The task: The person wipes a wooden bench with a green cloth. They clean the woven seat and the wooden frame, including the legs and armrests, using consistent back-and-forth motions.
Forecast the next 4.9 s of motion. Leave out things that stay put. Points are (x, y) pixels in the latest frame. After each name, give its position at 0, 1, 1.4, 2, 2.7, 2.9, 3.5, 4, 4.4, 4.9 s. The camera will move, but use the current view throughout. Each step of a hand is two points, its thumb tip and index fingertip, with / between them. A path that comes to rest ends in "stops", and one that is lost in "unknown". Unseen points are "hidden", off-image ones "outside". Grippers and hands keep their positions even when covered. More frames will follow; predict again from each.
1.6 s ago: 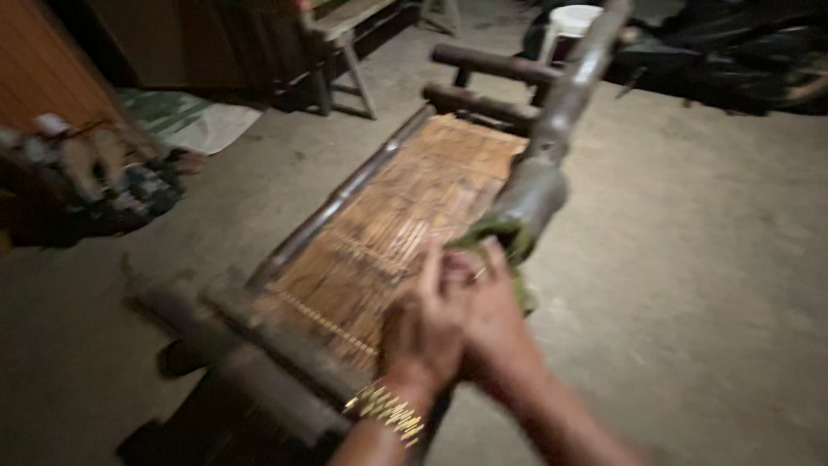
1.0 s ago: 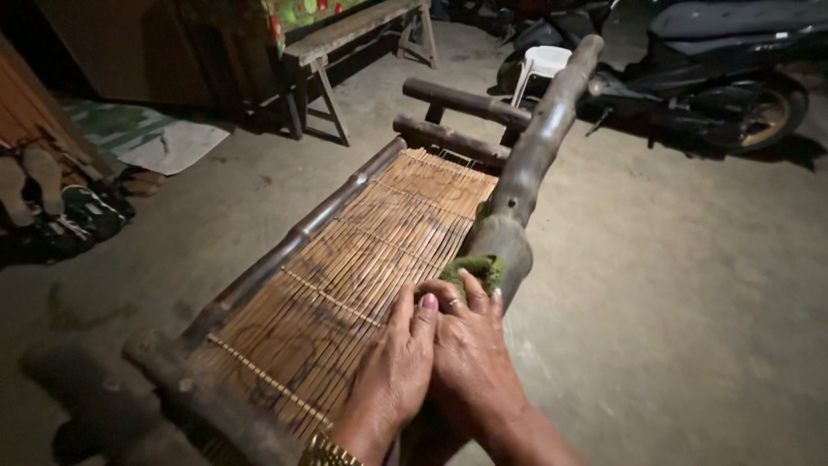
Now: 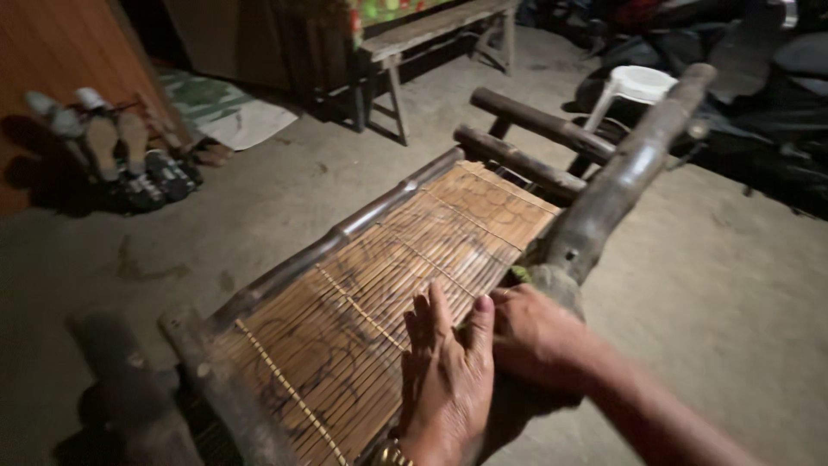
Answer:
green cloth: (520, 276) hidden hidden hidden hidden hidden (511, 380) (573, 323) (536, 338) (554, 306)
left hand: (484, 302)/(425, 284) (458, 284)/(402, 300) (453, 316)/(399, 326) (394, 369)/(400, 422) (321, 413)/(301, 416) (284, 442)/(268, 454) (342, 424)/(340, 420) (459, 359)/(452, 398) (508, 312)/(502, 358) (534, 264)/(508, 296)
right hand: (476, 331)/(483, 327) (473, 316)/(476, 322) (488, 321)/(505, 331) (476, 337)/(491, 341) (416, 374)/(431, 373) (366, 414)/(378, 411) (406, 397)/(411, 396) (487, 331)/(484, 330) (503, 317)/(489, 313) (515, 292)/(498, 295)

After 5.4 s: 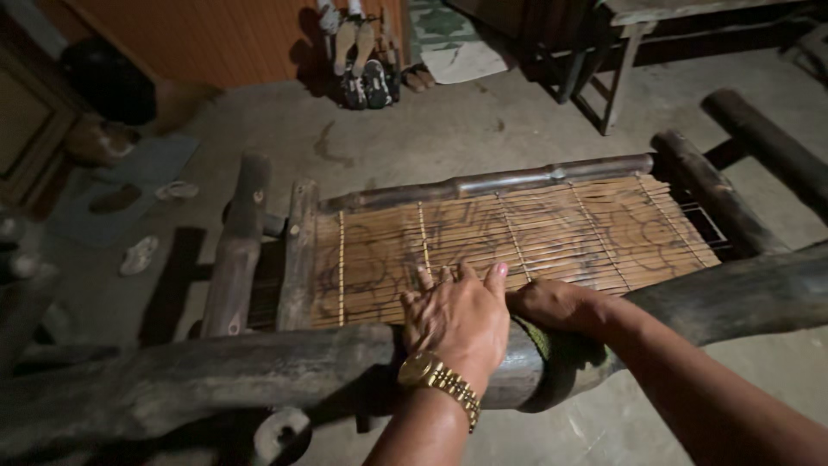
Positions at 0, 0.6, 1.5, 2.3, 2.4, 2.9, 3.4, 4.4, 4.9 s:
green cloth: (550, 347) (549, 351) hidden hidden hidden hidden (776, 204) outside (827, 200)
left hand: (498, 265)/(458, 266) (474, 264)/(452, 309) (520, 259)/(503, 296) (544, 247)/(520, 274) (547, 244)/(531, 285) (596, 265)/(572, 291) (678, 237)/(634, 248) (724, 232)/(690, 260) (688, 239)/(660, 257)
right hand: (515, 315)/(505, 310) (516, 312)/(508, 301) (516, 321)/(526, 325) (529, 309)/(540, 306) (537, 305)/(547, 306) (621, 267)/(634, 275) (695, 232)/(708, 243) outside/(826, 212) (751, 244)/(750, 228)

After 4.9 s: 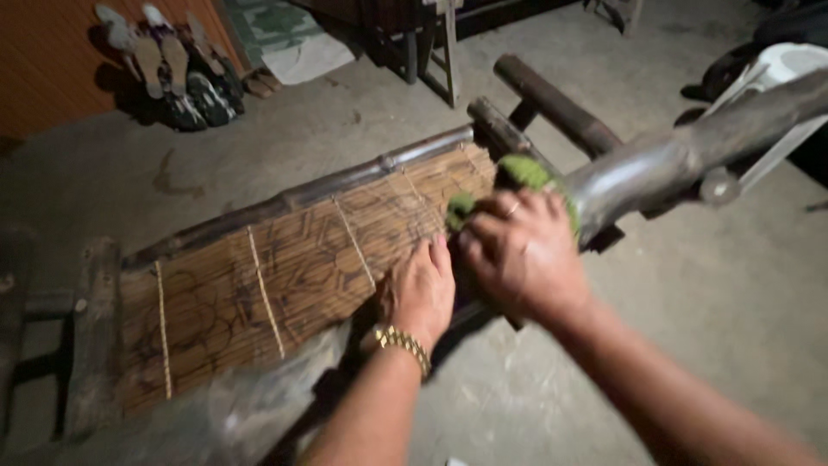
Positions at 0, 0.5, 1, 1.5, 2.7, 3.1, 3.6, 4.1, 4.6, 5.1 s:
green cloth: (517, 188) (456, 226) (418, 322) (404, 340) (350, 368) (266, 404) (292, 403) (222, 362) (232, 357) (333, 328)
left hand: (441, 236)/(437, 253) (371, 291)/(356, 306) (333, 326)/(334, 337) (336, 322)/(334, 322) (206, 322)/(193, 336) (149, 333)/(190, 371) (112, 349)/(139, 381) (121, 359)/(137, 395) (184, 350)/(199, 374) (251, 348)/(227, 351)
right hand: (468, 239)/(472, 222) (404, 271)/(407, 256) (345, 296)/(360, 284) (342, 313)/(339, 310) (286, 330)/(280, 324) (240, 377)/(173, 347) (213, 337)/(224, 330) (217, 373)/(235, 346) (212, 409)/(229, 367) (311, 349)/(333, 327)

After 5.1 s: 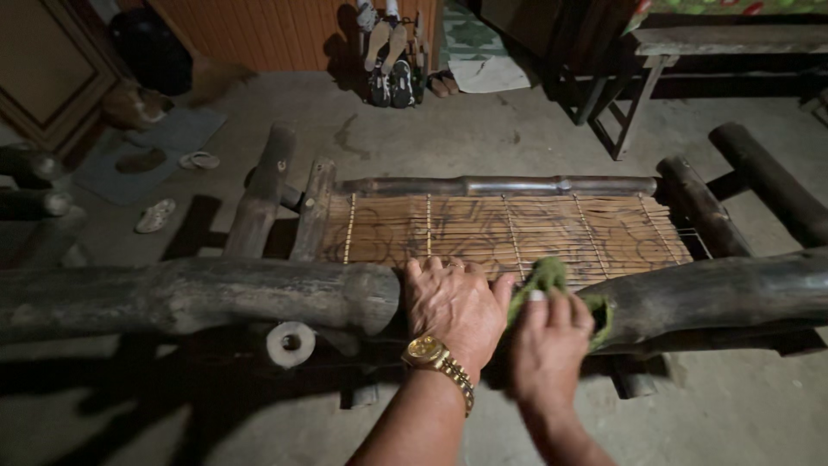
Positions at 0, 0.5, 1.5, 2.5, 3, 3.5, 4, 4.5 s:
green cloth: (554, 287) (563, 300) (773, 227) (719, 270) (699, 285) (699, 289) (699, 293) outside
left hand: (512, 273)/(468, 272) (530, 272)/(496, 273) (709, 251)/(685, 260) (711, 222)/(664, 225) (716, 219)/(673, 214) (725, 222)/(676, 213) (726, 223)/(674, 209) (745, 221)/(692, 227)
right hand: (536, 297)/(545, 289) (558, 308)/(562, 297) (736, 249)/(727, 245) (709, 250)/(694, 253) (660, 258)/(640, 262) (709, 257)/(690, 268) (651, 264)/(629, 266) (780, 249)/(760, 258)

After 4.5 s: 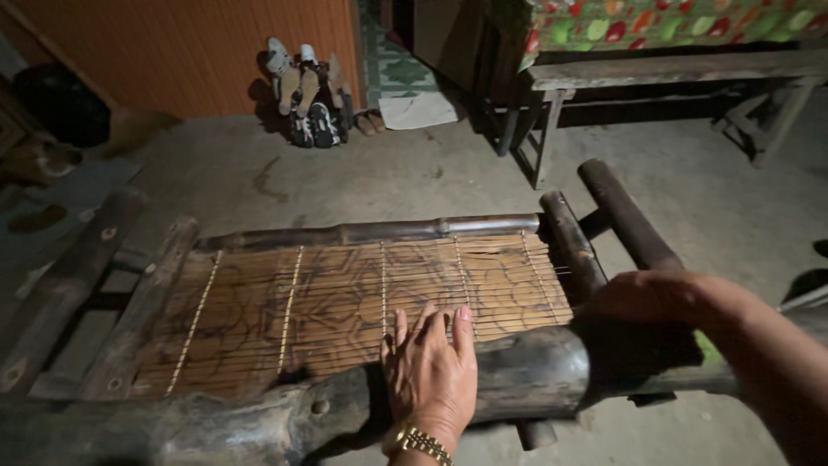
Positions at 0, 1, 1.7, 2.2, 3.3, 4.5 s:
green cloth: (692, 347) hidden (772, 305) (702, 328) (727, 336) (679, 341)
left hand: (467, 307)/(450, 304) (575, 313)/(546, 348) (569, 309)/(551, 331) (619, 325)/(580, 338) (667, 323)/(612, 322) (642, 288)/(609, 269)
right hand: (596, 309)/(586, 316) (597, 321)/(601, 323) (715, 308)/(725, 299) (632, 354)/(652, 322) (708, 288)/(720, 311) (625, 303)/(644, 316)

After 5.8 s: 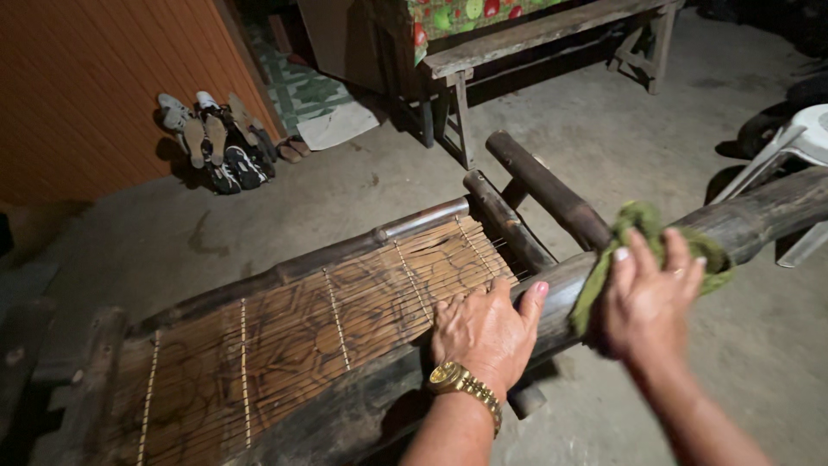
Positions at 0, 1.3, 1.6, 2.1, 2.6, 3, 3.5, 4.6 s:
green cloth: (643, 259) (596, 291) (596, 280) (597, 260) (581, 249) (595, 272) (563, 251) (558, 267)
left hand: (543, 283)/(503, 292) (544, 293)/(501, 295) (531, 279)/(500, 299) (500, 276)/(489, 315) (506, 273)/(495, 309) (509, 280)/(495, 297) (501, 280)/(488, 298) (439, 313)/(437, 328)
right hand: (617, 258)/(628, 233) (539, 256)/(543, 261) (542, 252)/(549, 262) (577, 243)/(576, 235) (537, 270)/(540, 261) (579, 254)/(580, 251) (533, 285)/(535, 269) (504, 283)/(513, 270)

